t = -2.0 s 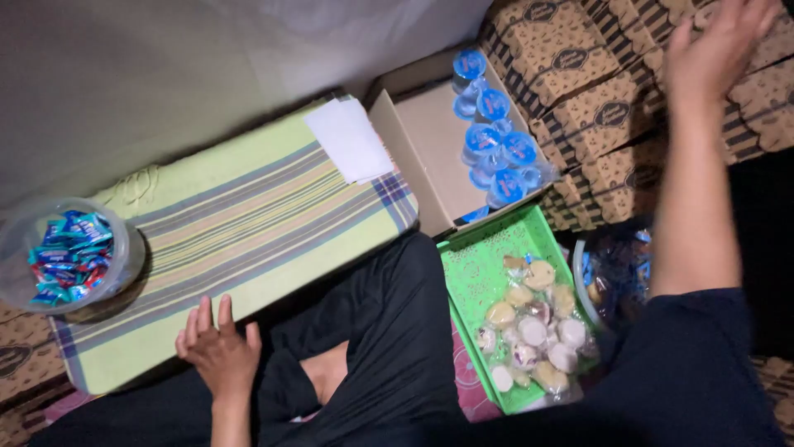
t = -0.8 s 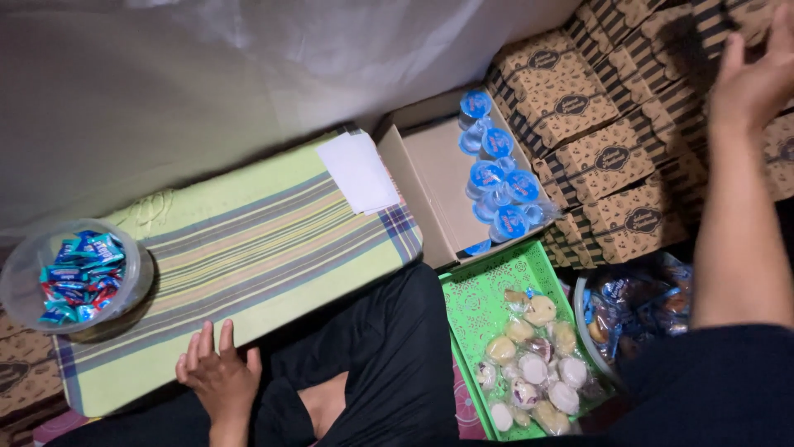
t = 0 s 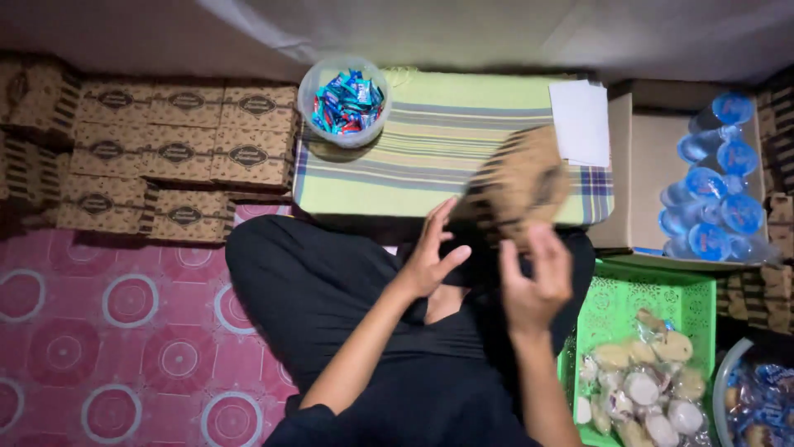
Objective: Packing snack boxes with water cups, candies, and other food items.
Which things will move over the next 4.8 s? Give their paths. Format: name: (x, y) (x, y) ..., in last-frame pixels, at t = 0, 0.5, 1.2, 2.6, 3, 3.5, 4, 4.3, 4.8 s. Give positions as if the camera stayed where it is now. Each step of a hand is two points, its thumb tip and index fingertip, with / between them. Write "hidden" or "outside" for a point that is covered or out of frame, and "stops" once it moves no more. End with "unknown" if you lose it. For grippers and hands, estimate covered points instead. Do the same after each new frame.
patterned brown cardboard snack box: (519, 186) (472, 205) (478, 223) (469, 218) (486, 178) (474, 144) (462, 137) (466, 131) (470, 138)
left hand: (470, 252)/(455, 200) (446, 226)/(416, 196) (416, 223)/(437, 202) (446, 225)/(432, 178) (431, 203)/(429, 176) (420, 161)/(414, 153) (431, 174)/(412, 148) (429, 168)/(414, 128) (423, 177)/(440, 121)
right hand: (506, 243)/(530, 231) (432, 251)/(456, 243) (425, 268)/(445, 230) (493, 178)/(505, 151) (533, 100)/(547, 68) (525, 166)/(563, 130) (501, 183)/(514, 157) (506, 167)/(517, 140) (498, 179)/(519, 124)

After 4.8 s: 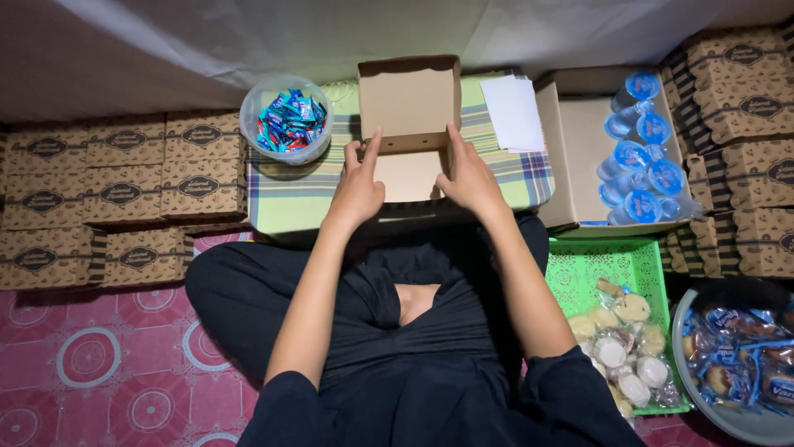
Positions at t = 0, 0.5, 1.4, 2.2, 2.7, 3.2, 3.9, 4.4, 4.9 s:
white paper napkin: (510, 112) (510, 112) (510, 112) (510, 112) (510, 112) (511, 105) (516, 104) (489, 155) (411, 183)
left hand: (373, 185)/(379, 130) (380, 176)/(373, 136) (393, 163)/(382, 135) (379, 184)/(361, 154) (367, 184)/(357, 161) (370, 184)/(360, 160) (365, 189)/(354, 163) (398, 215)/(397, 201) (431, 222)/(431, 228)
right hand: (443, 176)/(451, 123) (443, 172)/(445, 129) (443, 152)/(442, 131) (495, 148)/(511, 140) (506, 141)/(512, 140) (505, 140)/(511, 139) (529, 135)/(533, 133) (493, 196)/(496, 196) (437, 228)/(438, 226)

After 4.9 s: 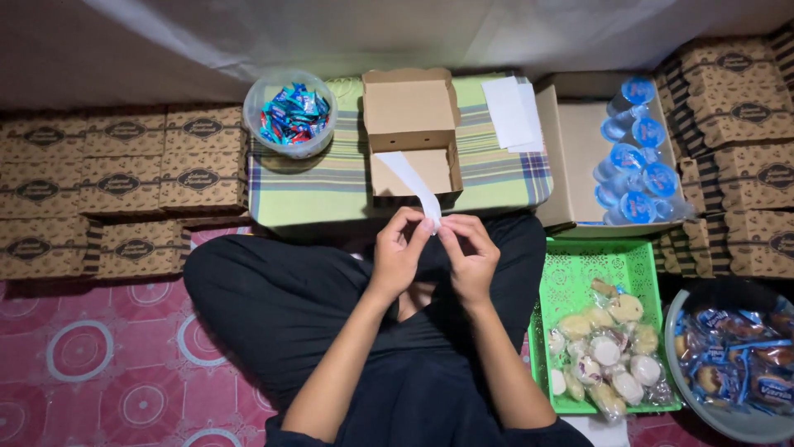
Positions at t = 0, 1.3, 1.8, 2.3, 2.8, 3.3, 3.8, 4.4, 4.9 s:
white paper napkin: (413, 183) (419, 171) (411, 160) (409, 165) (405, 163) (405, 162) (401, 161) (394, 169) (392, 169)
left hand: (433, 221)/(432, 227) (420, 224)/(416, 232) (422, 215)/(418, 208) (443, 212)/(422, 189) (444, 210)/(424, 192) (437, 215)/(418, 196) (430, 211)/(416, 193) (427, 215)/(415, 203) (429, 211)/(418, 201)
right hand: (438, 227)/(440, 225) (446, 174)/(455, 152) (434, 146)/(425, 135) (436, 151)/(428, 142) (426, 138)/(425, 131) (441, 176)/(439, 172) (435, 176)/(428, 164) (414, 166)/(401, 155) (411, 165)/(406, 160)

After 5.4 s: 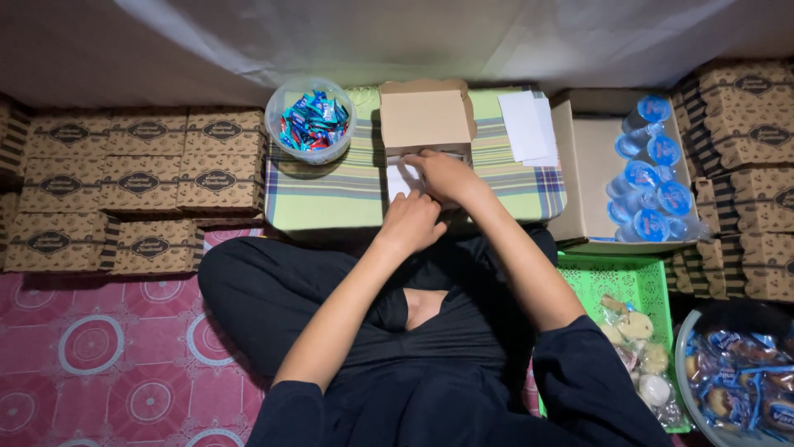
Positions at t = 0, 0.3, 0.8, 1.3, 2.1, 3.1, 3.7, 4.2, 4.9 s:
white paper napkin: (406, 179) (404, 179) (412, 175) (416, 180) (428, 181) (450, 180) stops
water cup with blue lid: (639, 176) (639, 176) (639, 176) (639, 176) (639, 176) (639, 176) (638, 181) (633, 181) (536, 225)
left hand: (441, 223)/(429, 214) (439, 225)/(427, 216) (440, 221)/(432, 207) (439, 227)/(432, 210) (436, 228)/(432, 212) (413, 221)/(411, 200) (406, 225)/(403, 198) (406, 226)/(403, 201) (499, 270)/(499, 211)
right hand: (425, 175)/(403, 160) (424, 176)/(400, 160) (443, 168)/(440, 162) (444, 187)/(438, 181) (447, 207)/(443, 192) (535, 198)/(535, 194) (622, 193)/(651, 168) (618, 196)/(644, 167) (513, 258)/(518, 219)

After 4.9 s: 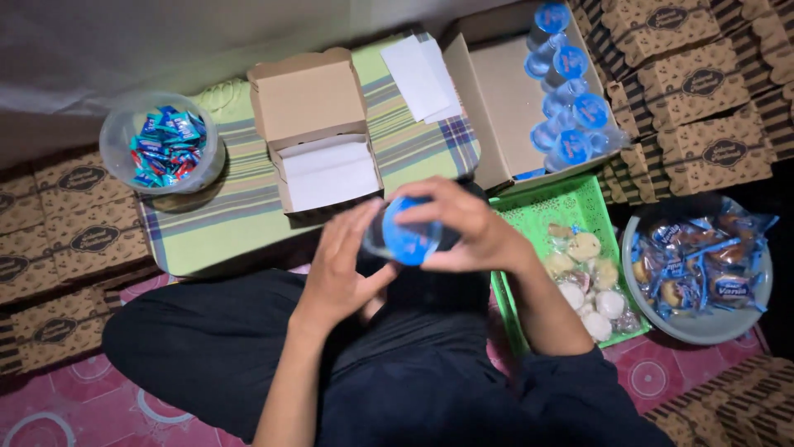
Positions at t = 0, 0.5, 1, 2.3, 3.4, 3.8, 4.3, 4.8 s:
water cup with blue lid: (404, 231) (368, 244) (365, 247) (343, 243) (296, 205) (293, 186) stops
thin clear straw: hidden hidden hidden (610, 100) (337, 176) (324, 153) hidden hidden
left hand: (404, 266)/(382, 206) (379, 274)/(360, 224) (373, 273)/(356, 227) (355, 274)/(330, 230) (316, 234)/(272, 203) (311, 221)/(272, 200) stops
right hand: (407, 257)/(396, 217) (589, 110)/(591, 92) (584, 134)/(582, 127) (633, 94)/(635, 63) (324, 177)/(317, 171) (306, 160)/(302, 155) (311, 171)/(310, 169) (314, 169)/(310, 167)

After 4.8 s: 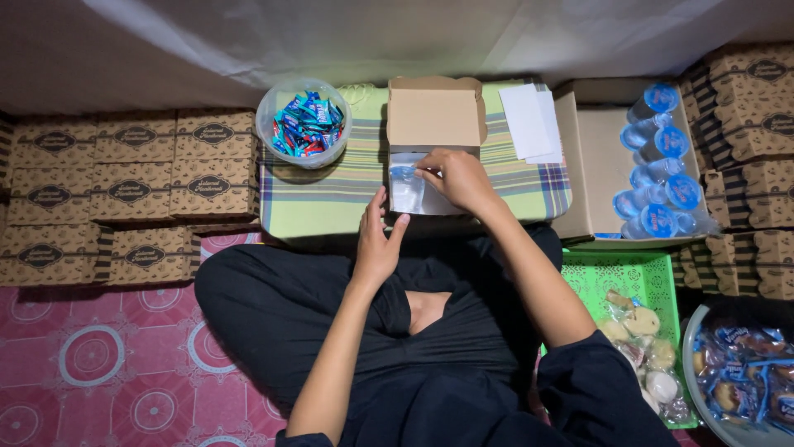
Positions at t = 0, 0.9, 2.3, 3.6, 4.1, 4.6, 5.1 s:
thin clear straw: hidden (454, 164) (448, 181) hidden hidden hidden hidden
left hand: (407, 217)/(381, 189) (401, 218)/(381, 194) (419, 198)/(417, 193) (400, 188)/(392, 172) stops
right hand: (422, 176)/(418, 174) (441, 159)/(438, 150) (466, 198)/(467, 185) (445, 156)/(439, 161) (445, 157)/(439, 161) (447, 159)/(443, 165) (452, 163)/(452, 169)

